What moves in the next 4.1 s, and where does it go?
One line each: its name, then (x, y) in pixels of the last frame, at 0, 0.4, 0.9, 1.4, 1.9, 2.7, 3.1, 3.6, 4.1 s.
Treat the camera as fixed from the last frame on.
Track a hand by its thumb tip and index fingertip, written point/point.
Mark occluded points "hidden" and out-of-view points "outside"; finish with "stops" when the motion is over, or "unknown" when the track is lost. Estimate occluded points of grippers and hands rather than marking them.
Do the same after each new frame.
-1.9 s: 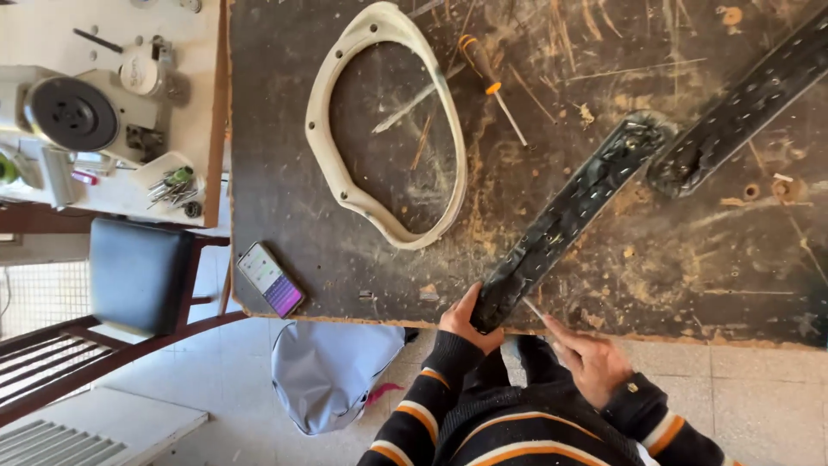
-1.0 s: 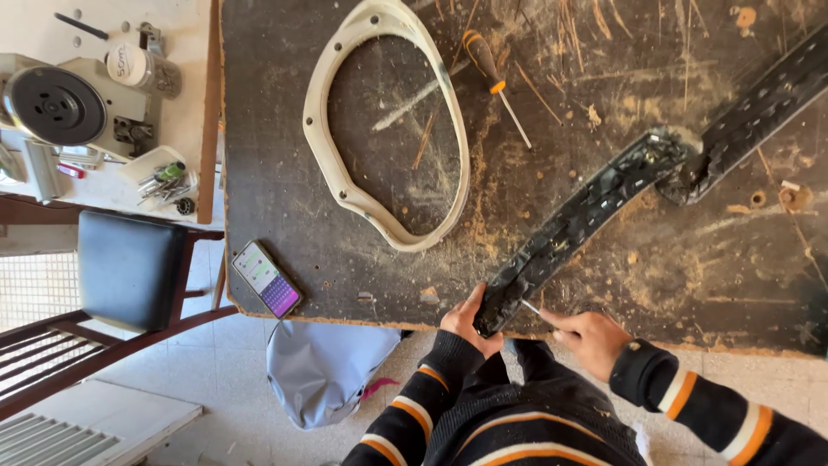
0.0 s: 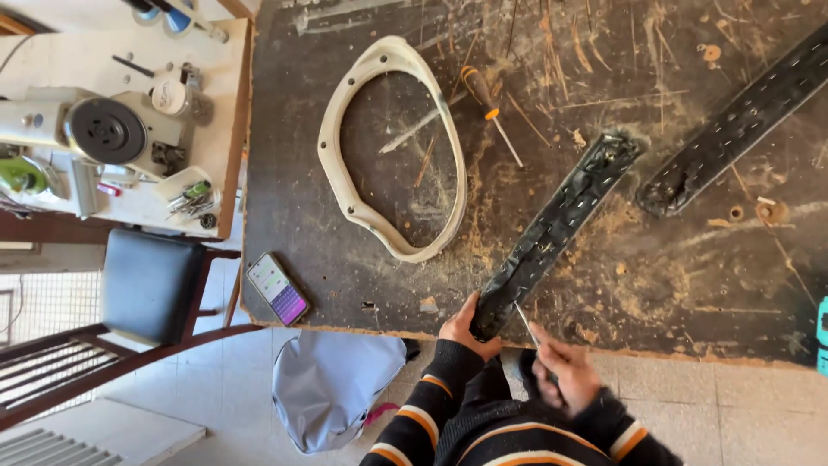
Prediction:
black upholstered armrest with staples: (559, 230) (556, 226) (559, 219) (568, 245) (558, 244) (585, 250) (582, 253) (594, 262) (592, 261)
metal staple remover tool: (534, 337) (547, 313) (548, 313) (551, 338) (544, 349) (565, 327) (563, 325) (585, 283) (566, 335)
left hand: (497, 336)/(477, 288) (510, 343)/(482, 299) (526, 323)/(492, 273) (527, 347)/(500, 296) (535, 348)/(500, 294) (526, 349)/(505, 294) (526, 350)/(507, 295) (522, 356)/(507, 295) (524, 357)/(509, 295)
right hand: (542, 348)/(535, 323) (555, 337)/(548, 312) (554, 340)/(549, 312) (557, 364)/(554, 336) (541, 364)/(540, 337) (578, 349)/(563, 324) (576, 350)/(563, 320) (592, 323)/(587, 286) (572, 363)/(566, 333)

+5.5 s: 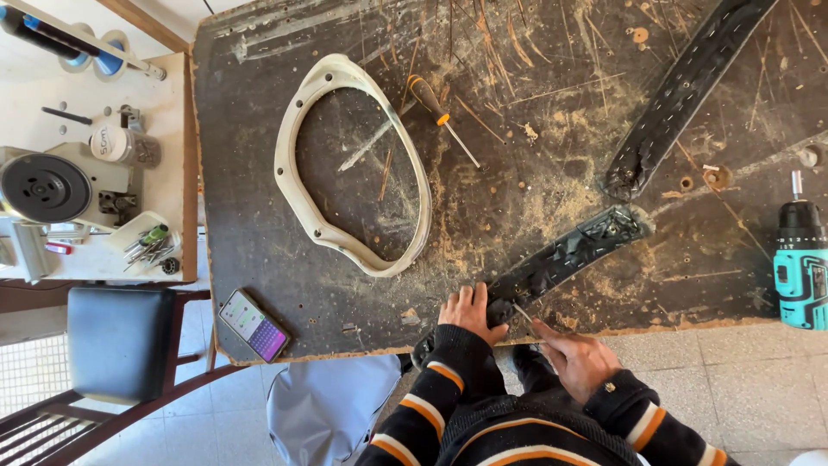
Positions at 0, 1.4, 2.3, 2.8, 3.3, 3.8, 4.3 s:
black upholstered armrest with staples: (533, 277) (570, 304) (607, 315) (588, 291) (587, 282) (594, 307) (576, 306)
metal staple remover tool: (533, 322) (563, 340) (577, 326) (580, 343) (584, 339) (576, 344) (591, 338)
left hand: (506, 326)/(481, 287) (534, 341)/(516, 293) (574, 366)/(562, 356) (558, 342)/(526, 290) (569, 345)/(540, 309) (583, 375)/(568, 347) (538, 353)/(540, 286)
right hand: (545, 348)/(535, 320) (572, 364)/(563, 336) (585, 362)/(582, 329) (589, 376)/(583, 340) (595, 369)/(584, 336) (589, 378)/(584, 346) (602, 366)/(592, 335)

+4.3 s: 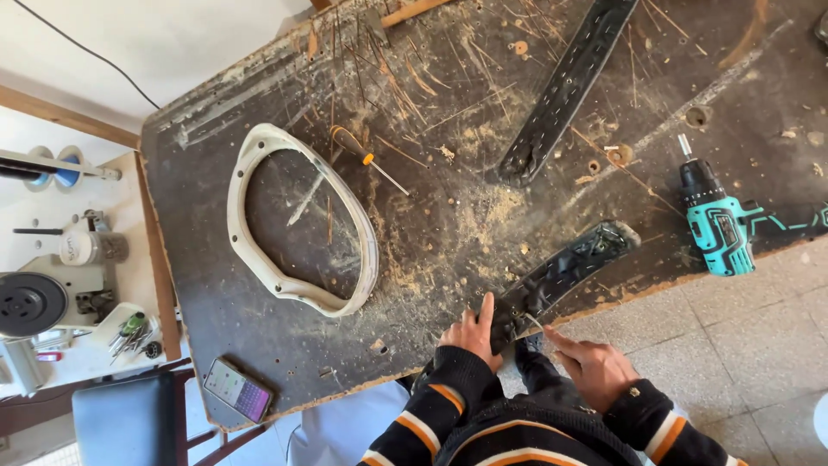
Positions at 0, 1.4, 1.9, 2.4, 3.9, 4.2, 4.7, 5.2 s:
black upholstered armrest with staples: (524, 303) (527, 299) (527, 302) (525, 300) (519, 300) (511, 304) (500, 299) (506, 305)
metal staple remover tool: (546, 330) (545, 332) (542, 326) (544, 331) (538, 316) (531, 307) (551, 325) (542, 326)
left hand: (500, 356)/(488, 292) (496, 353)/(487, 293) (497, 348)/(488, 292) (497, 352)/(488, 290) (508, 351)/(494, 297) (503, 353)/(493, 349) (474, 347)/(463, 285) (512, 331)/(492, 276)
right hand: (561, 355)/(547, 327) (563, 355)/(546, 329) (570, 342)/(540, 320) (560, 356)/(546, 328) (551, 348)/(541, 317) (539, 336)/(534, 307) (571, 354)/(555, 321) (561, 352)/(545, 322)

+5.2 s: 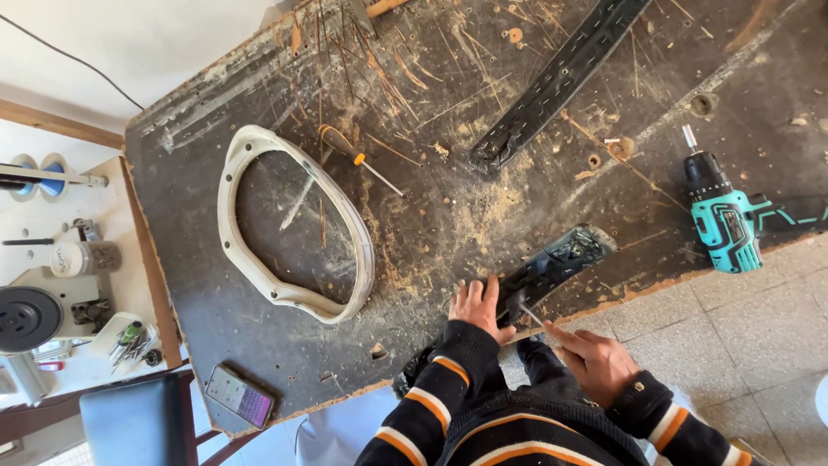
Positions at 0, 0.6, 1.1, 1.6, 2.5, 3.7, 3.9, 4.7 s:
black upholstered armrest with staples: (506, 304) (505, 307) (507, 307) (509, 314) (496, 318) (482, 311) stops
metal staple remover tool: (543, 325) (553, 322) (550, 315) (556, 314) (555, 313) (557, 317) (554, 315) (552, 311)
left hand: (513, 330)/(491, 275) (514, 332)/(493, 277) (511, 331)/(496, 277) (530, 335)/(518, 292) (504, 345)/(486, 284) (492, 341)/(471, 284) stops
right hand: (562, 351)/(546, 322) (573, 346)/(558, 317) (568, 335)/(562, 335) (569, 342)/(558, 316) (570, 334)/(558, 310) (575, 343)/(561, 314) (572, 339)/(556, 311) (564, 330)/(553, 310)

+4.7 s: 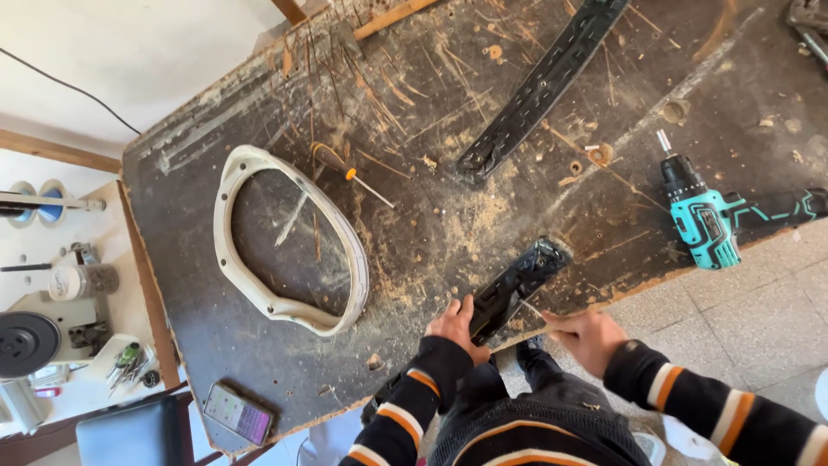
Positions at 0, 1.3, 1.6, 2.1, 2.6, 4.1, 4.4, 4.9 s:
black upholstered armrest with staples: (476, 324) (473, 331) (476, 330) (491, 383) (441, 335) (428, 350) (449, 350) (435, 362)
metal staple remover tool: (543, 316) (552, 311) (550, 305) (534, 316) (561, 322) (548, 319) (546, 311) (566, 312)
left hand: (486, 353)/(467, 295) (481, 359)/(460, 302) (485, 358)/(466, 306) (486, 408)/(490, 394) (475, 348)/(448, 292) (506, 334)/(486, 277) (514, 339)/(505, 311) (504, 354)/(489, 303)
right hand: (556, 334)/(544, 315) (565, 333)/(554, 307) (563, 323)/(552, 307) (551, 341)/(541, 314) (574, 354)/(567, 322) (559, 341)/(550, 313) (559, 342)/(551, 310) (581, 345)/(572, 313)

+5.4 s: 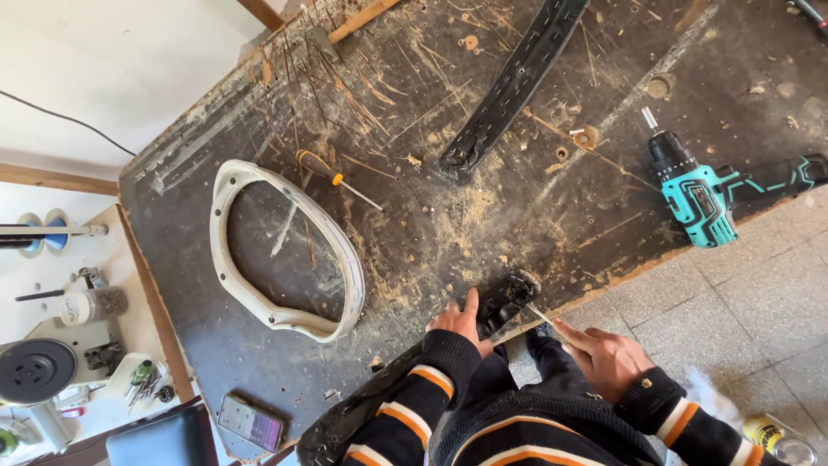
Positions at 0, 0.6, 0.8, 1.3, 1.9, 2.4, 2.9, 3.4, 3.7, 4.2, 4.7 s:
black upholstered armrest with staples: (411, 365) (413, 364) (423, 367) (399, 364) (389, 325) (391, 320) (394, 317) (393, 317) (395, 318) (401, 320) (403, 314)
metal staple remover tool: (551, 322) (546, 314) (542, 303) (559, 309) (553, 312) (556, 311) (553, 311) (554, 310) (554, 311) (549, 312) (553, 306)
left hand: (492, 345)/(472, 288) (494, 347)/(472, 290) (500, 354)/(494, 321) (477, 344)/(461, 290) (457, 309)/(475, 275) (457, 300)/(477, 273) (455, 311)/(475, 271) (456, 309)/(474, 271) (457, 303)/(475, 272) (460, 293)/(477, 271) (466, 294)/(479, 270)
right hand: (573, 347)/(553, 318) (566, 338)/(551, 310) (566, 333)/(548, 304) (580, 335)/(565, 308) (574, 332)/(557, 308) (578, 327)/(559, 303) (562, 328)/(549, 304) (574, 330)/(557, 307) (576, 326)/(558, 306) (568, 336)/(550, 299) (576, 317)/(559, 307)

